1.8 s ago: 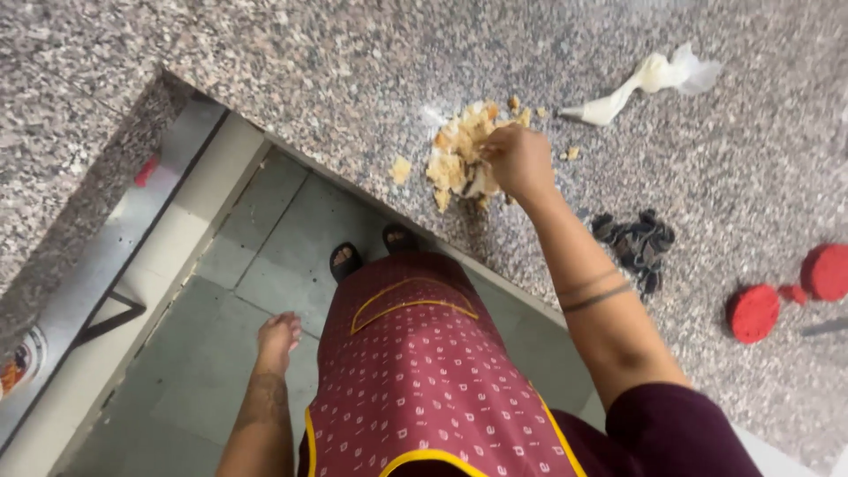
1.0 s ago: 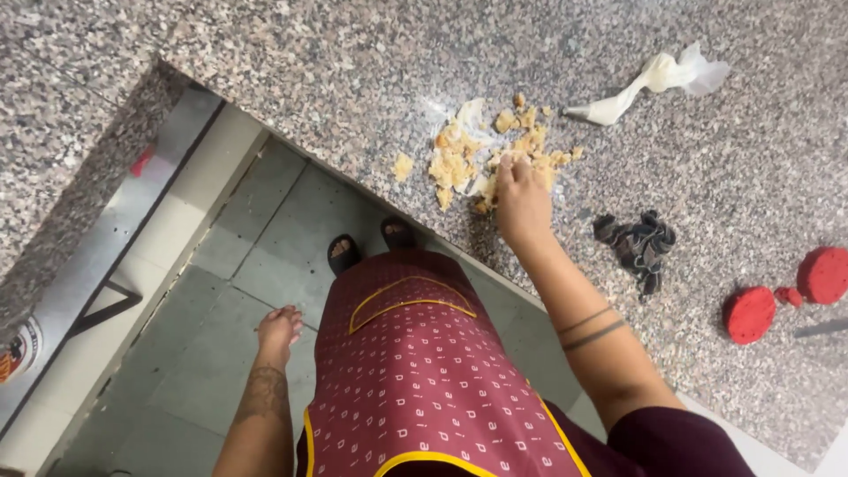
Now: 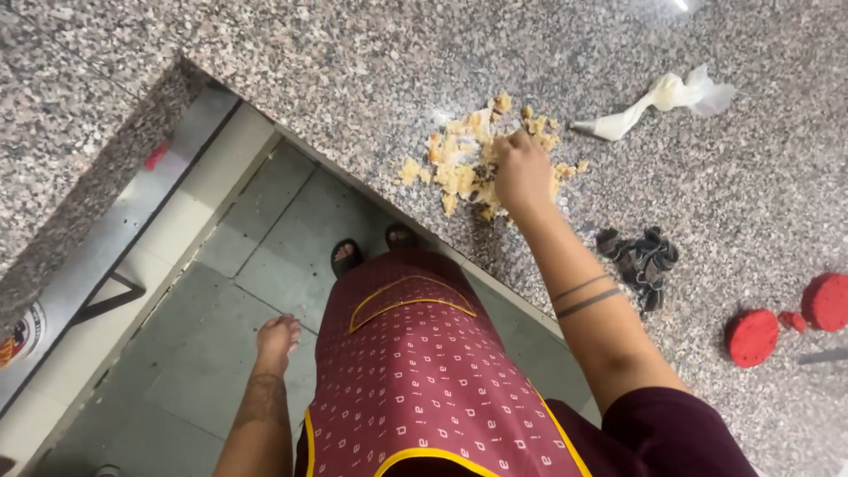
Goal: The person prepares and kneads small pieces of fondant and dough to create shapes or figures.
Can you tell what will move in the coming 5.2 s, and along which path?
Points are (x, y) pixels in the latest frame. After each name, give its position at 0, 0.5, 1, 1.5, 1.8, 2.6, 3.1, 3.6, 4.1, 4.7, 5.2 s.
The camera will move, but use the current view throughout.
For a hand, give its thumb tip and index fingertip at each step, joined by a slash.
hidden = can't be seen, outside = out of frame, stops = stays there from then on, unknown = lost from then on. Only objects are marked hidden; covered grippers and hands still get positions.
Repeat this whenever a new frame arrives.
crumbly pale yellow dough: (488, 162) (497, 164) (504, 169) (494, 164) (493, 165) (499, 167) (507, 167) (505, 168) (512, 158) (516, 149) (514, 142)
left hand: (290, 315)/(293, 315) (290, 311)/(295, 312) (289, 316)/(293, 315) (289, 316)/(293, 316) (290, 305)/(294, 305) (288, 307)/(292, 306) (299, 291)/(301, 293) (298, 302)/(300, 303) (294, 310)/(297, 310) (287, 316)/(290, 315) (289, 306)/(294, 305)
right hand: (509, 151)/(500, 141) (472, 139)/(464, 120) (430, 166)/(427, 136) (489, 155)/(491, 144) (506, 126)/(496, 125) (532, 189)/(537, 162) (554, 182)/(556, 166) (525, 175)/(523, 167) (475, 155)/(461, 145) (471, 160)/(461, 144) (485, 170)/(489, 144)

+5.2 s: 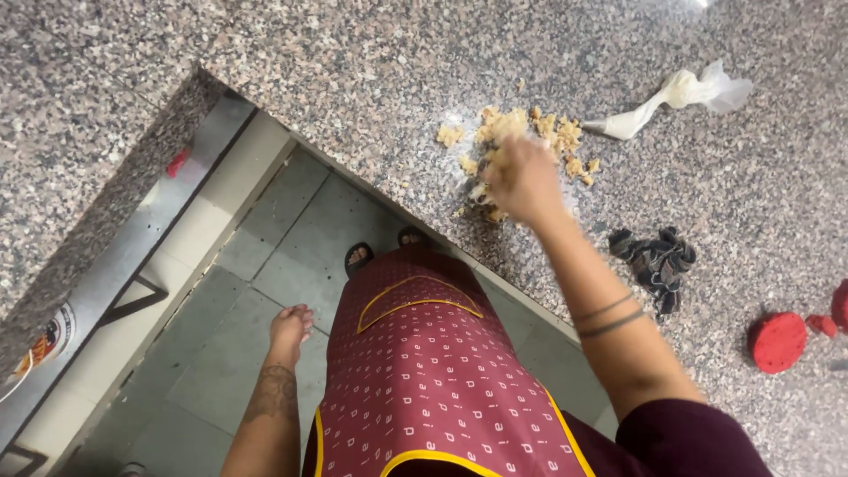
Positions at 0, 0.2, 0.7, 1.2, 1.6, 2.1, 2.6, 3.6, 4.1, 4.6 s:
crumbly pale yellow dough: (522, 143) (522, 148) (538, 152) (520, 156) (525, 165) (520, 157) (497, 159) (507, 152) (512, 145) (507, 141)
left hand: (302, 307)/(306, 307) (303, 312)/(307, 315) (309, 305)/(312, 306) (306, 309)/(310, 310) (313, 302)/(317, 304) (316, 303)/(319, 303) (309, 313)/(313, 314) (316, 299)/(320, 300) (316, 297)/(320, 298) (310, 301)/(314, 302)
right hand: (493, 172)/(496, 146) (506, 169)/(489, 158) (514, 191)/(512, 176) (540, 145)/(531, 120) (560, 160)/(551, 149) (535, 149)/(526, 135) (505, 143)/(493, 141) (524, 168)/(515, 158) (527, 196)/(517, 179) (506, 178)/(501, 142)

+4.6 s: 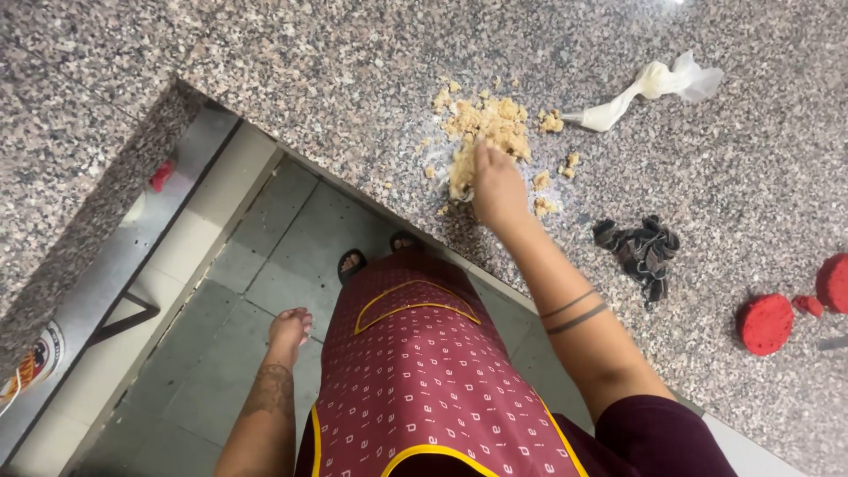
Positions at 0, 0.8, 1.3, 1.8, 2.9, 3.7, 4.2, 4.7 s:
crumbly pale yellow dough: (488, 138) (475, 151) (481, 145) (484, 151) (492, 146) (492, 146) (467, 148) (477, 151)
left hand: (303, 309)/(307, 310) (303, 311)/(307, 312) (304, 310)/(309, 312) (302, 322)/(306, 322) (300, 301)/(304, 300) (306, 308)/(309, 308) (340, 270)/(345, 272) (309, 298)/(312, 297)
right hand: (489, 174)/(481, 140) (495, 138)/(482, 134) (515, 157)/(500, 143) (469, 187)/(455, 165) (513, 206)/(528, 166) (557, 183)/(571, 160) (467, 115)/(476, 92) (520, 169)/(511, 149)

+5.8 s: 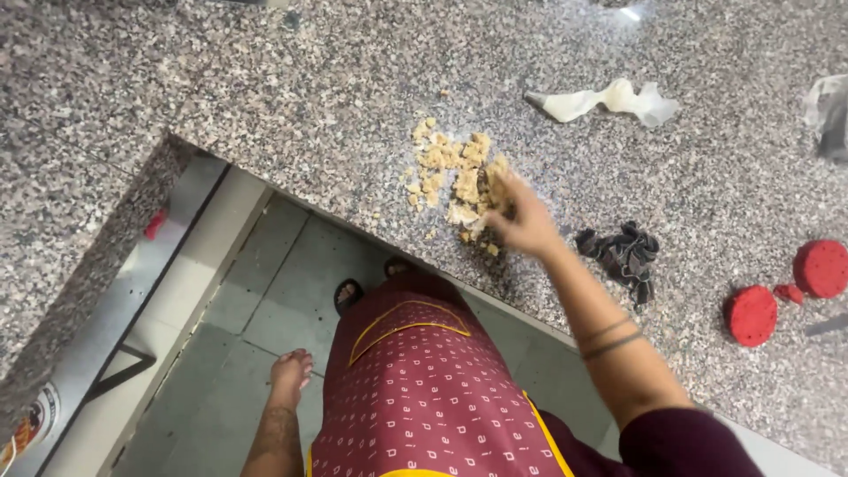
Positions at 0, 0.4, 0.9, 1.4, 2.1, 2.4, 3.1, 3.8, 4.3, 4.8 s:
left hand: (300, 351)/(305, 349) (294, 334)/(299, 333) (300, 347)/(304, 347) (295, 337)/(299, 336) (298, 342)/(301, 342) (297, 332)/(302, 330) (293, 354)/(298, 352) (300, 352)/(306, 354) unknown
right hand: (483, 215)/(488, 179) (499, 223)/(490, 201) (478, 235)/(465, 221) (504, 198)/(500, 171) (501, 224)/(491, 212) (504, 193)/(499, 188) (475, 161)/(471, 133) (475, 190)/(474, 169) (478, 200)/(482, 194) (486, 217)/(485, 202)

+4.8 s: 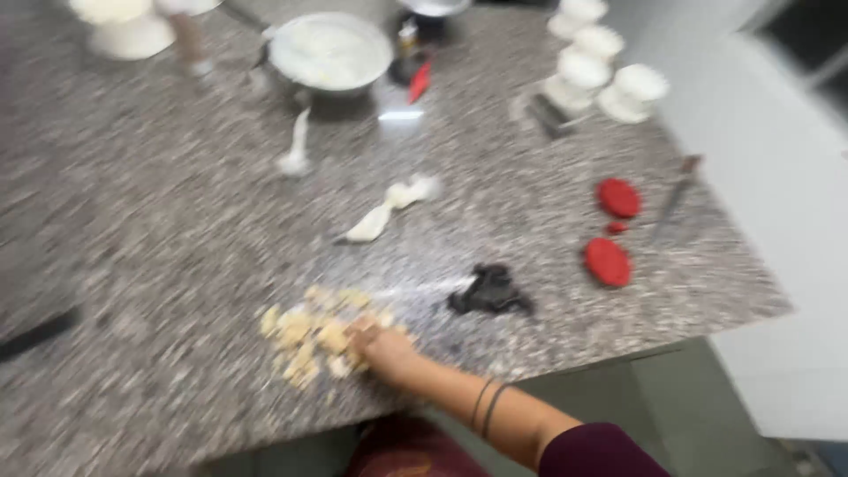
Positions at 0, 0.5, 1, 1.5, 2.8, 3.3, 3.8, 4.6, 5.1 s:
crumbly pale yellow dough: (323, 334) (330, 323) (329, 327) (328, 326) (335, 333) (346, 331) (339, 327) (327, 305) (325, 301)
left hand: (315, 457)/(323, 456) outside outside outside outside unknown
right hand: (359, 341)/(351, 330) (389, 317)/(382, 301) (381, 361)/(379, 341) (350, 282)/(347, 271) (300, 326)/(276, 298) (318, 309)/(309, 307) (322, 297)/(326, 292) (354, 320)/(344, 307) (368, 305)/(349, 299)

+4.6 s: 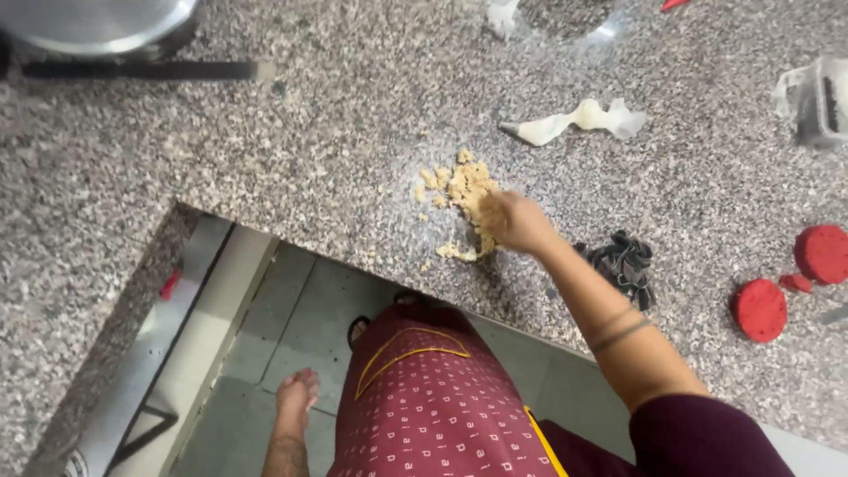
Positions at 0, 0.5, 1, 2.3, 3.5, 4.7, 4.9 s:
crumbly pale yellow dough: (469, 196) (471, 191) (452, 184) (443, 181) (452, 160) (469, 187) (469, 187)
left hand: (307, 373)/(312, 369) (311, 372)/(316, 371) (315, 399)/(320, 397) (323, 403)/(329, 402) (309, 391)/(313, 392) (265, 284)/(268, 286) (212, 229)/(215, 236)
right hand: (485, 224)/(482, 207) (508, 219)/(492, 203) (472, 193)/(460, 184) (438, 202)/(413, 190) (460, 144)/(471, 150) (523, 216)/(532, 205) (502, 224)/(533, 215)

